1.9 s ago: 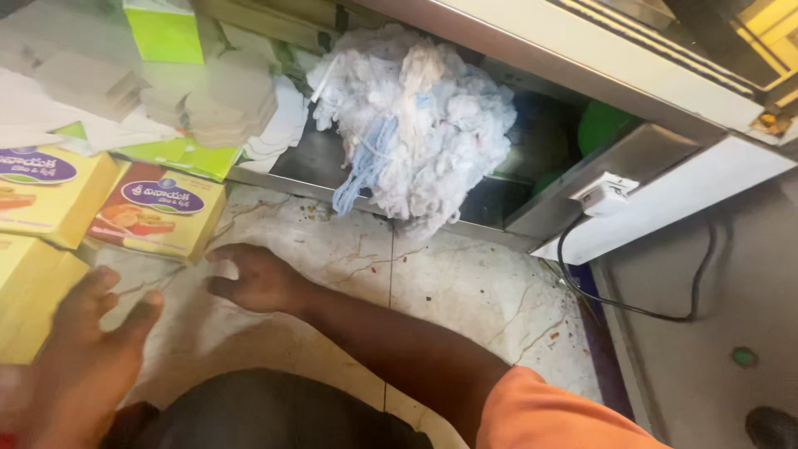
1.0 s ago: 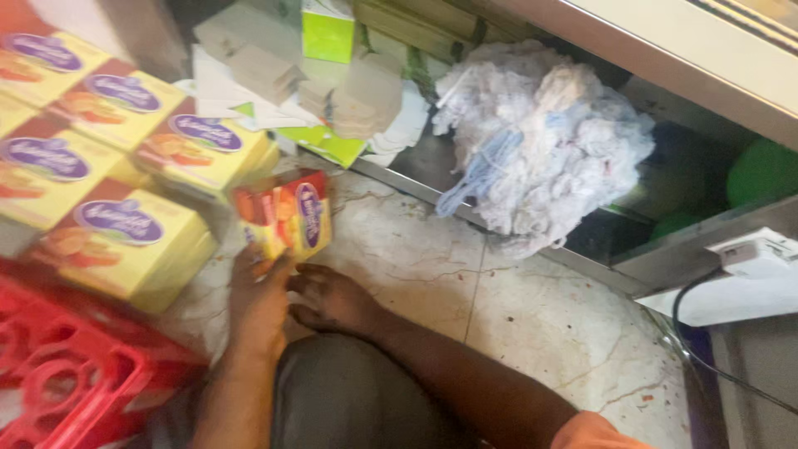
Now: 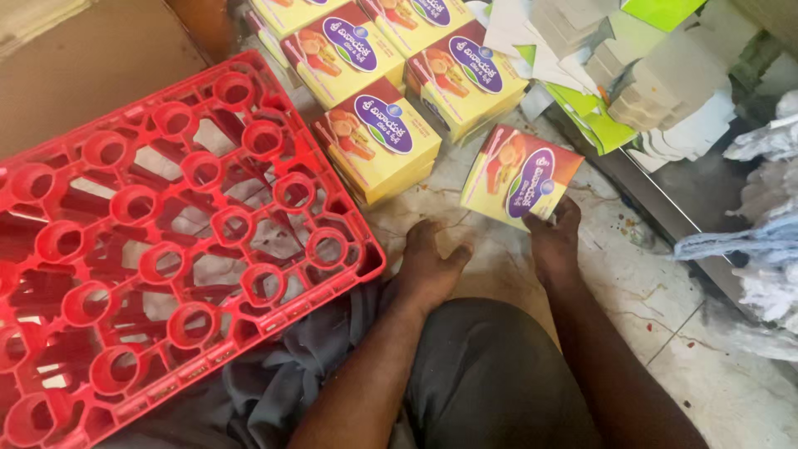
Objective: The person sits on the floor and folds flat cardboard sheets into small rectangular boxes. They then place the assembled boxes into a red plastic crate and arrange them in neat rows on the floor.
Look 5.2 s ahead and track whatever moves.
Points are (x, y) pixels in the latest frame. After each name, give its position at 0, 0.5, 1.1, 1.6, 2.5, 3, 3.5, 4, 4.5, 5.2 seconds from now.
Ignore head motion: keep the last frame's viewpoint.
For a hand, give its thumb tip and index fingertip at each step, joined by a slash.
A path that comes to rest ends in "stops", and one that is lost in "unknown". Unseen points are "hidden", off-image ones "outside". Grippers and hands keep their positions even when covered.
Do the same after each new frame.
yellow and maroon sweet box: (521, 178) (401, 328) outside outside outside outside stops
yellow and maroon sweet box: (378, 135) hidden hidden hidden (397, 134) (411, 126) outside outside outside hidden
yellow and maroon sweet box: (393, 182) hidden hidden hidden hidden hidden hidden hidden hidden (402, 160)
left hand: (467, 249)/(439, 223) (328, 375)/(216, 231) outside outside (254, 262)/(189, 242) (249, 264)/(195, 247) outside outside outside (258, 227)/(213, 210)
right hand: (528, 212)/(550, 190) (522, 328)/(506, 242) (220, 374)/(198, 369) (237, 362)/(219, 355) (426, 145)/(434, 150) (436, 148)/(448, 134) outside outside outside (410, 172)/(449, 164)

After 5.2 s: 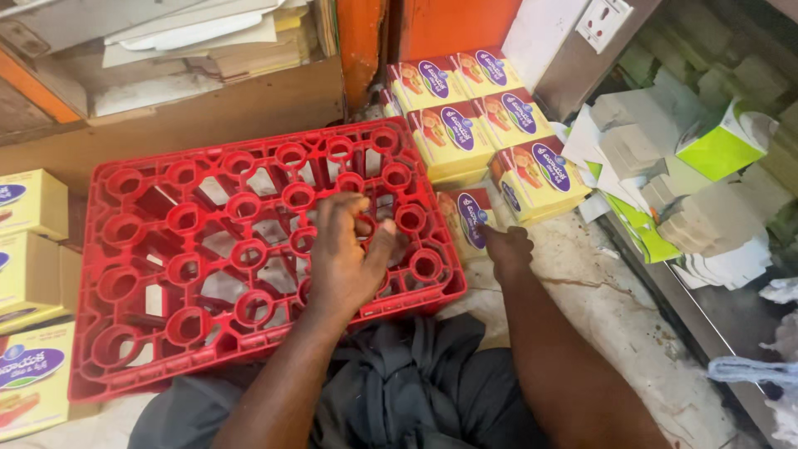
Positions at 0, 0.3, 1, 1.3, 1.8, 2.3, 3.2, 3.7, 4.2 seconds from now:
yellow and maroon sweet box: (469, 220) (476, 212) (315, 206) (91, 334) (33, 350) outside (38, 342) stops
yellow and maroon sweet box: (540, 176) (540, 176) (540, 176) (540, 176) (540, 176) (540, 176) (552, 174) (248, 237) outside
left hand: (389, 221)/(366, 199) (390, 222)/(366, 200) (189, 336)/(184, 261) (2, 448)/(25, 429) outside outside (341, 220)/(323, 208) (226, 349)/(170, 288) outside
right hand: (479, 228)/(512, 232) (479, 230)/(501, 232) (341, 291)/(345, 222) (210, 371)/(199, 311) (223, 422)/(205, 414) (372, 207)/(372, 213) (550, 185)/(558, 191) (262, 337)/(292, 258) outside

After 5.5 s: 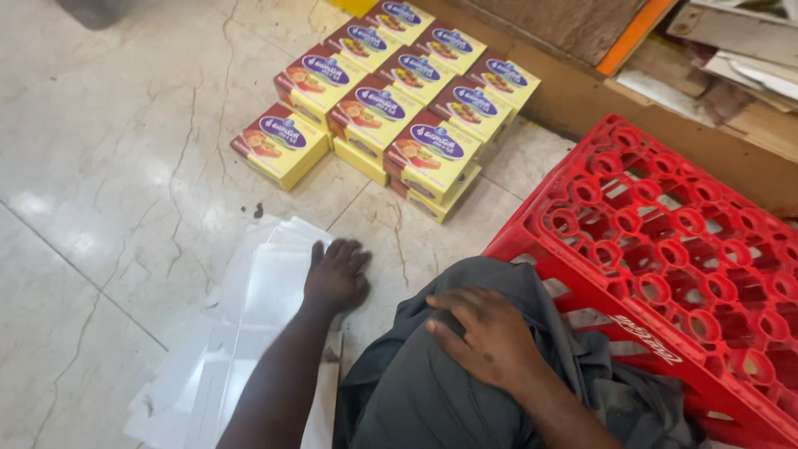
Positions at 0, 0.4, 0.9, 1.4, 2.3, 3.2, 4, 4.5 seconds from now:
yellow and maroon sweet box: hidden outside outside outside (348, 202) (351, 184) stops
stack of flat white cardboard sheets: (237, 343) hidden hidden hidden (335, 294) stops
left hand: (362, 280)/(368, 255) (400, 303)/(410, 275) (642, 251)/(648, 234) (701, 298)/(722, 267) (329, 235)/(307, 225) (347, 202)/(331, 198) outside outside
right hand: (436, 333)/(439, 304) outside outside outside (420, 324)/(427, 283) (703, 373)/(689, 353) outside outside

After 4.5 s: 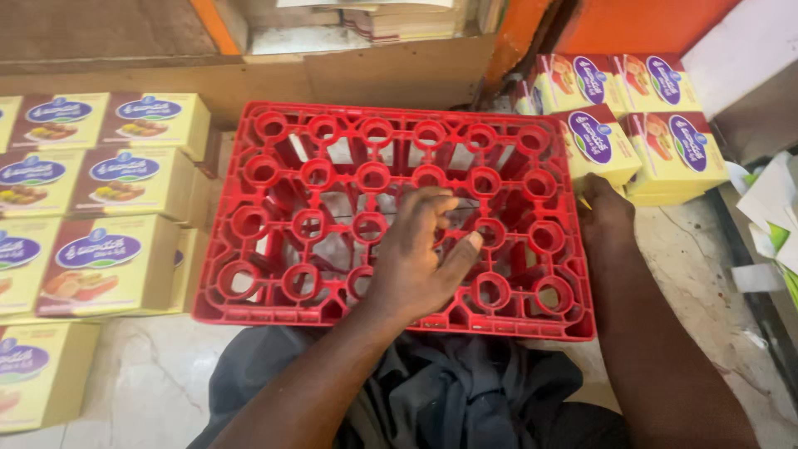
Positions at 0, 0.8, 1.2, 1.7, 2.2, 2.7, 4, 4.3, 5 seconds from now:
yellow and maroon sweet box: (595, 143) (613, 124) (157, 357) (149, 364) (136, 355) (152, 352) stops
yellow and maroon sweet box: (598, 189) (598, 189) (598, 189) (598, 189) (598, 189) (598, 189) (173, 282) outside outside
left hand: (476, 240)/(451, 201) (422, 247)/(379, 182) outside/(31, 418) (111, 413)/(81, 443) (94, 415)/(49, 427) (477, 306)/(460, 253) (66, 412)/(12, 400) outside outside
right hand: (591, 181)/(593, 182) (637, 170)/(639, 140) (208, 438)/(241, 327) outside (329, 421)/(323, 402) (619, 215)/(611, 224) outside/(177, 411) outside outside

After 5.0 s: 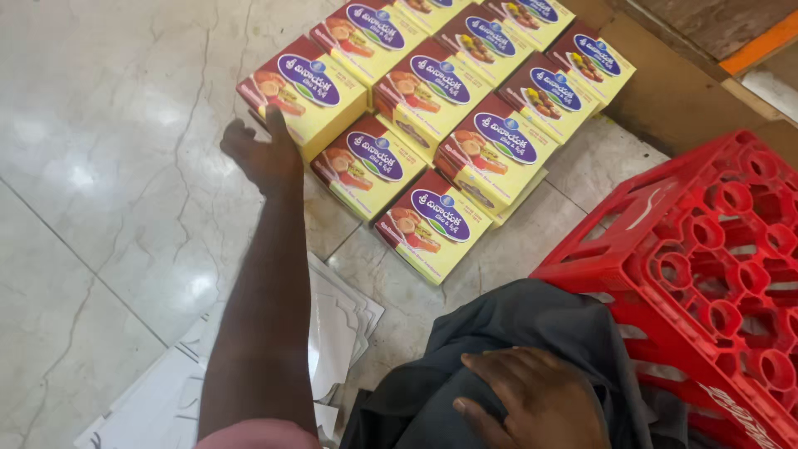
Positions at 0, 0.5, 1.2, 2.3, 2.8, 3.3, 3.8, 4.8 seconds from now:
yellow and maroon sweet box: (302, 92) (319, 100) stops
yellow and maroon sweet box: outside outside outside outside (404, 169) (362, 153) (391, 163) (391, 163)
white paper piece: hidden outside (797, 229) outside stops
left hand: (281, 112)/(248, 120) outside outside outside (394, 209)/(359, 195) (357, 177)/(319, 181) (518, 192)/(485, 165) outside
right hand: (463, 404)/(471, 357) outside outside outside (591, 384)/(589, 360) (596, 377)/(585, 363) outside outside

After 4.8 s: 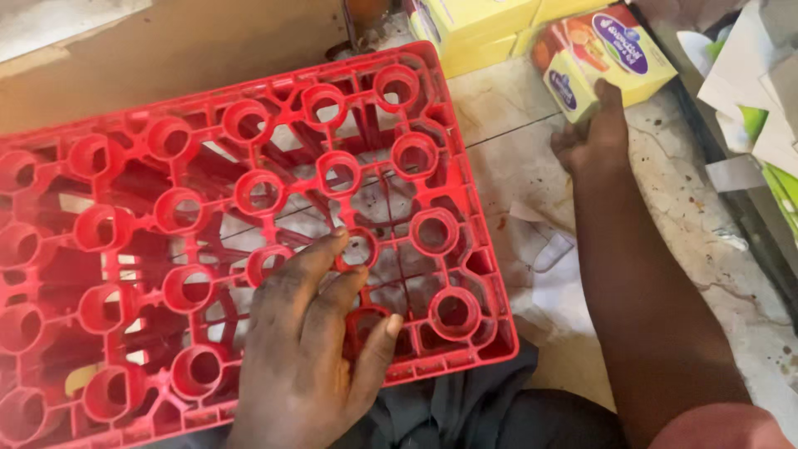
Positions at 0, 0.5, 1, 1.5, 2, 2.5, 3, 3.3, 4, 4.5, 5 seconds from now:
yellow and maroon sweet box: (605, 60) (314, 204) outside outside stops
yellow and maroon sweet box: (447, 1) (447, 1) (447, 1) (447, 1) (447, 1) outside (481, 19) (437, 204) outside outside outside
left hand: (392, 320)/(356, 274) (223, 446)/(155, 348) outside outside outside (366, 321)/(336, 272) (351, 342)/(313, 279) (289, 393)/(220, 325) outside outside outside
right hand: (602, 82)/(582, 96) (345, 413)/(346, 291) outside outside (563, 170)/(555, 166) (480, 26)/(486, 48) (516, 52)/(505, 44) (538, 219)/(531, 159) outside outside outside

